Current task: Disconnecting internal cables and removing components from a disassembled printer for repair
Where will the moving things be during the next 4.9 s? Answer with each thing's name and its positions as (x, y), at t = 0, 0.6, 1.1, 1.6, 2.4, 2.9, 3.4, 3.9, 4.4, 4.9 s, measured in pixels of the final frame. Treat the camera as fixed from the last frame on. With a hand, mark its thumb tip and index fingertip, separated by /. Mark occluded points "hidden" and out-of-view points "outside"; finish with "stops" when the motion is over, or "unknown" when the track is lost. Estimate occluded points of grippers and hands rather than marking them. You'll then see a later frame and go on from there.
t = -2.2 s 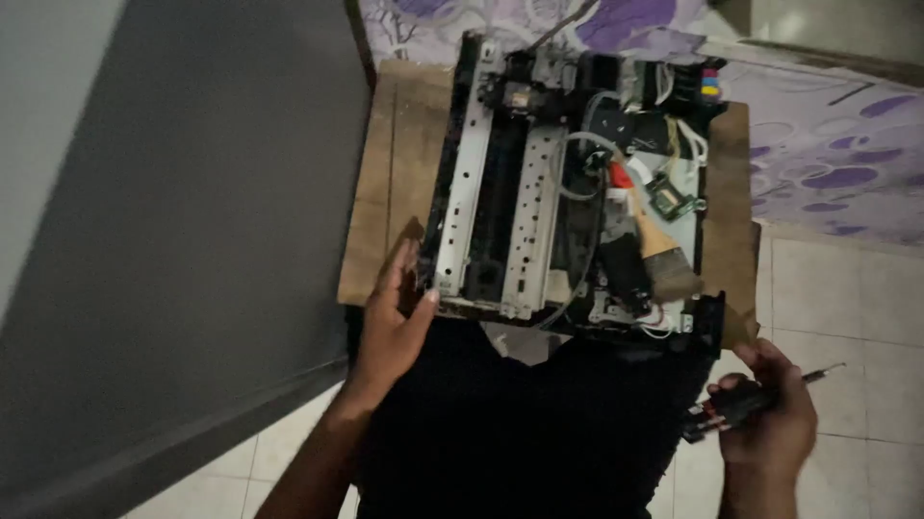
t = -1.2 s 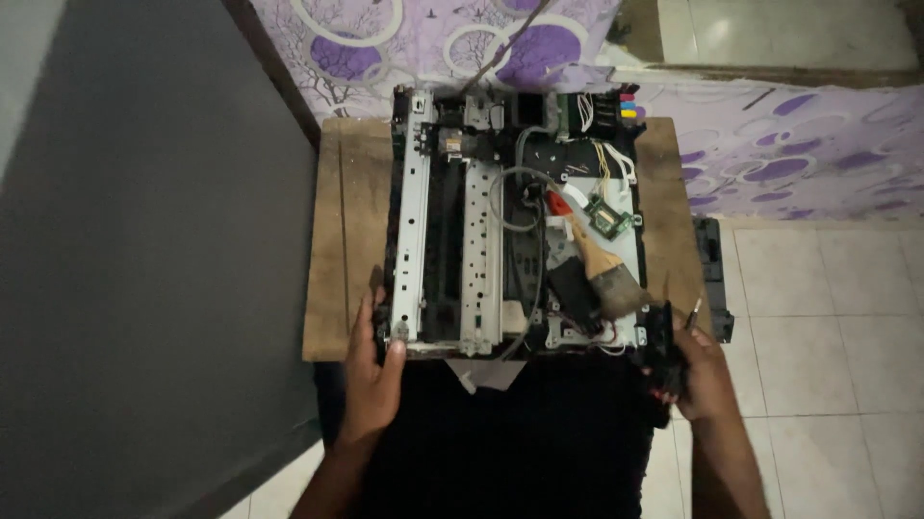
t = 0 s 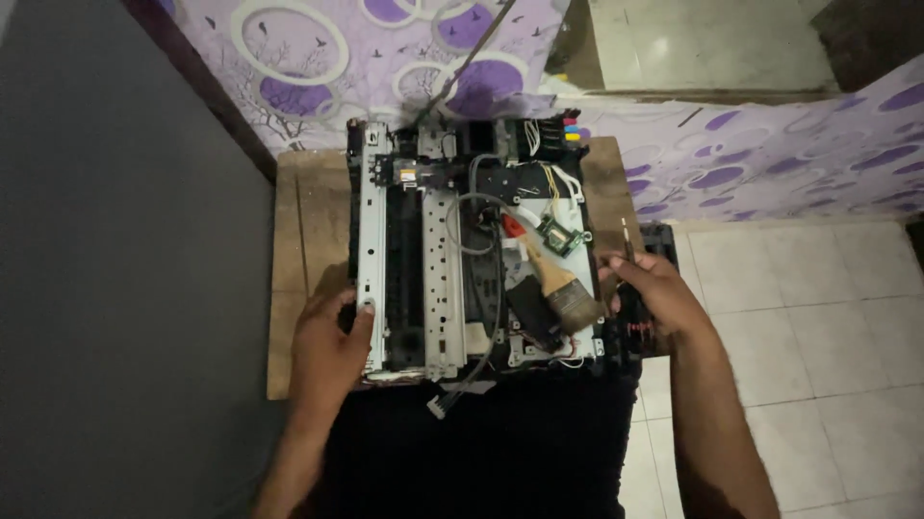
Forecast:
black and red screwdriver: (635, 296) (634, 298) (625, 309) (640, 171) (552, 143) (548, 150) (552, 159) (609, 128) (661, 272) (643, 320)
left hand: (368, 303)/(354, 291) (399, 211)/(396, 206) (493, 149)/(493, 152) (490, 182)/(491, 181) (497, 172)/(490, 186) (500, 173)/(495, 190) (498, 191)/(488, 207) (424, 167)/(432, 143) (479, 301)/(492, 283) (359, 257)/(364, 236)
right hand: (610, 260)/(599, 260) (616, 264)/(603, 268) (629, 264)/(599, 269) (630, 175)/(629, 176) (546, 148)/(541, 144) (536, 154)/(529, 147) (532, 161)/(527, 152) (589, 133)/(592, 135) (681, 235)/(666, 246) (622, 283)/(603, 286)

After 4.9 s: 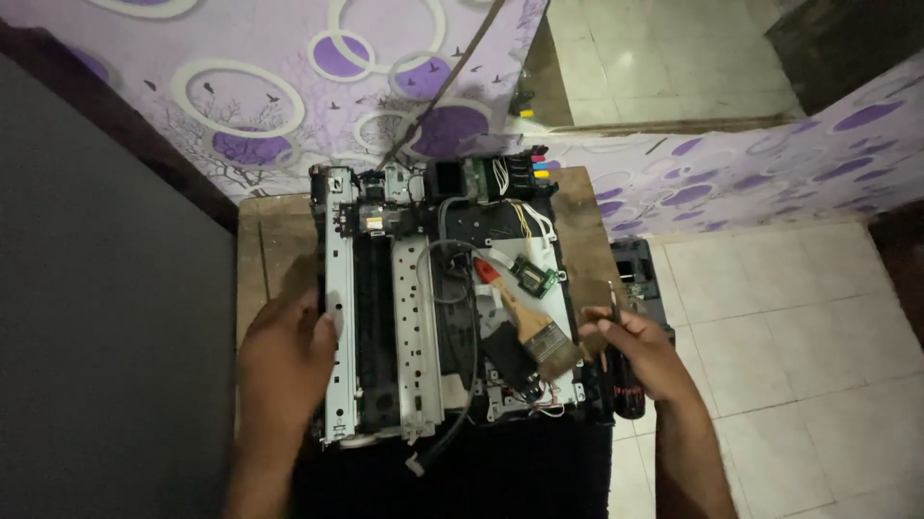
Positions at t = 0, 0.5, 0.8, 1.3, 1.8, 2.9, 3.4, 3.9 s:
left hand: (324, 320)/(329, 296) (478, 186)/(468, 202) (456, 193)/(448, 212) (433, 223)/(441, 239) (433, 233)/(438, 246) (440, 219)/(445, 239) (443, 230)/(451, 243) (472, 216)/(484, 212)
right hand: (599, 323)/(581, 325) (613, 323)/(606, 318) (618, 315)/(601, 312) (613, 315)/(603, 339) (612, 314)/(595, 316) (613, 314)/(595, 316) (613, 313)/(596, 314) (616, 314)/(603, 334)

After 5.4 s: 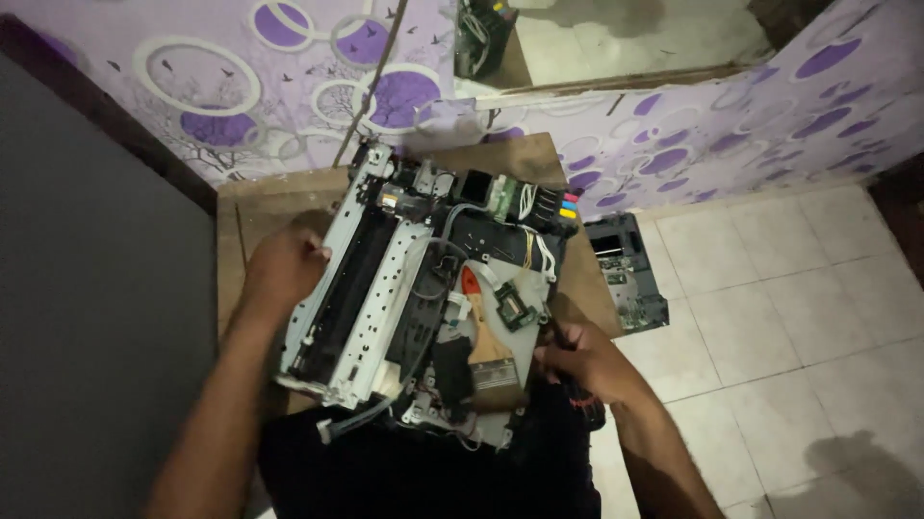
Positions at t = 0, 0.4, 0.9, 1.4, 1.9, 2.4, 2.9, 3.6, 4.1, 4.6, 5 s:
disassembled printer chassis: (427, 300) (438, 299) (439, 274) (421, 261) (388, 267) (393, 269) (399, 268) (389, 268) stops
black and red screwdriver: (575, 375) (545, 402) (503, 403) (625, 404) (550, 443) (570, 441) (593, 417) (590, 273) (573, 276) (567, 285) (567, 285)
left hand: (318, 247)/(317, 248) (335, 216)/(351, 218) (366, 178)/(386, 182) (291, 253)/(276, 203) (266, 281)/(277, 261) (271, 269)/(281, 264) (282, 268)/(281, 252) (239, 316)/(219, 289) (335, 310)/(346, 300) (427, 340)/(438, 322) (447, 343)/(449, 348)
right hand: (531, 349)/(533, 357) (504, 390)/(504, 392) (468, 409)/(464, 410) (617, 350)/(617, 328) (533, 422)/(532, 375) (556, 432)/(545, 412) (582, 421)/(546, 360) (562, 263)/(567, 244) (550, 274)/(567, 242) (519, 390)/(524, 338) (518, 384)/(521, 342)

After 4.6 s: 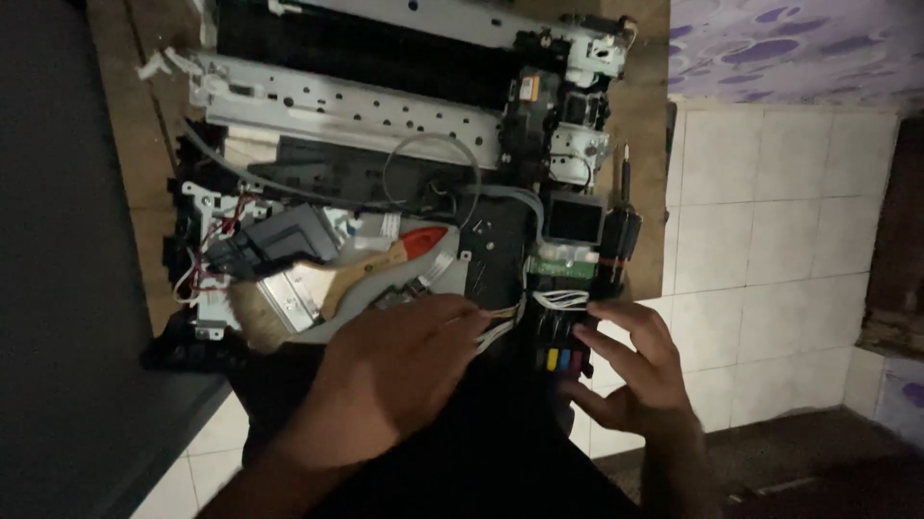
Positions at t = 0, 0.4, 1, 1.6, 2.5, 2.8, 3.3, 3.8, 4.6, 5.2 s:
ink cartridge holder with colored tabs: (560, 308) (560, 308) (556, 305) (570, 315) (562, 323) (550, 311) (552, 299) (547, 296) (524, 302) (517, 308)
left hand: (469, 348)/(485, 320) (482, 328)/(483, 334) (506, 302)/(501, 306) (500, 297)/(489, 309) (500, 328)/(509, 316) (572, 328)/(519, 252) (606, 306)/(520, 185) (591, 283)/(555, 244) (550, 287)/(520, 241) (534, 300)/(524, 245)
right hand: (555, 385)/(577, 328) (551, 371)/(570, 329) (552, 361)/(563, 340) (560, 374)/(577, 354) (559, 386)/(563, 363) (540, 404)/(542, 375) (557, 384)/(577, 319) (575, 430)/(627, 384) (629, 262)/(657, 226) (547, 288)/(523, 252)

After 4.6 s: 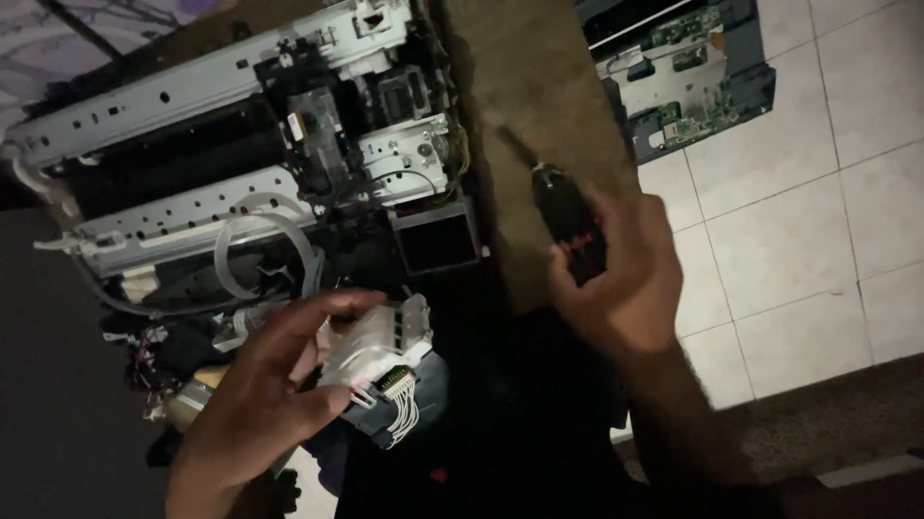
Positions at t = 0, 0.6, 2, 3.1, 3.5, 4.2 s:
black and red screwdriver: (564, 213) (530, 227) stops
ink cartridge holder with colored tabs: (383, 368) (378, 375) (371, 376) (365, 383) (363, 386) (435, 360)
left hand: (350, 375)/(368, 298) (347, 388)/(365, 304) (339, 389)/(363, 311) (327, 392)/(375, 319) (322, 400)/(365, 325) (410, 395)/(385, 314)
right hand: (562, 252)/(588, 192) (482, 303)/(426, 280) (488, 297)/(462, 281) (478, 298)/(463, 291) (443, 293)/(448, 275) (299, 294)/(319, 282)

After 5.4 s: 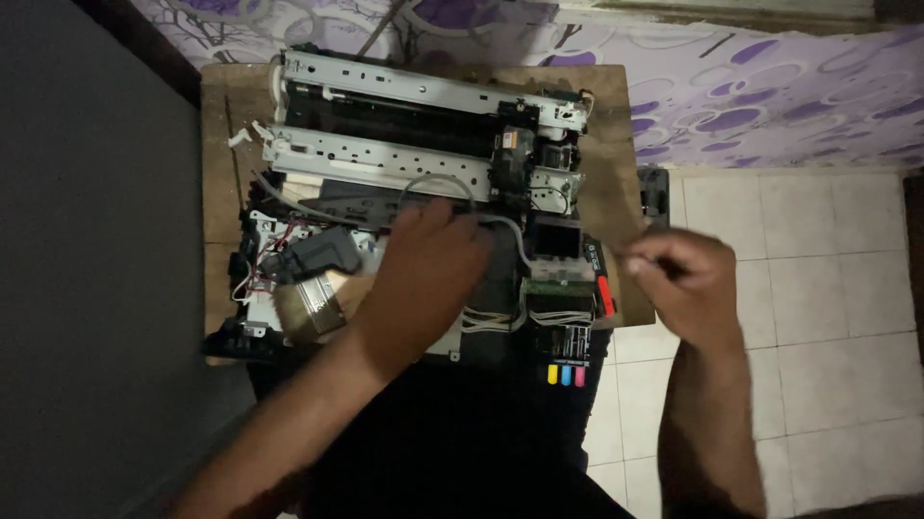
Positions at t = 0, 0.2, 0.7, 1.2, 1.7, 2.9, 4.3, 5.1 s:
thin black precision screwdriver: (657, 264) (659, 306) (652, 316) (646, 314) (650, 315) (540, 433) hidden hidden
left hand: (473, 256)/(484, 244) (471, 250)/(473, 254) (469, 273)/(463, 265) (460, 258)/(467, 251) (449, 276)/(474, 261) (513, 475)/(462, 460) (490, 219)/(499, 229) (489, 255)/(495, 249)
right hand: (614, 261)/(620, 258) (630, 300)/(629, 289) (626, 306)/(621, 306) (617, 305)/(610, 306) (620, 305)/(614, 303) (510, 452)/(515, 416) (520, 359)/(582, 287) (525, 363)/(596, 293)

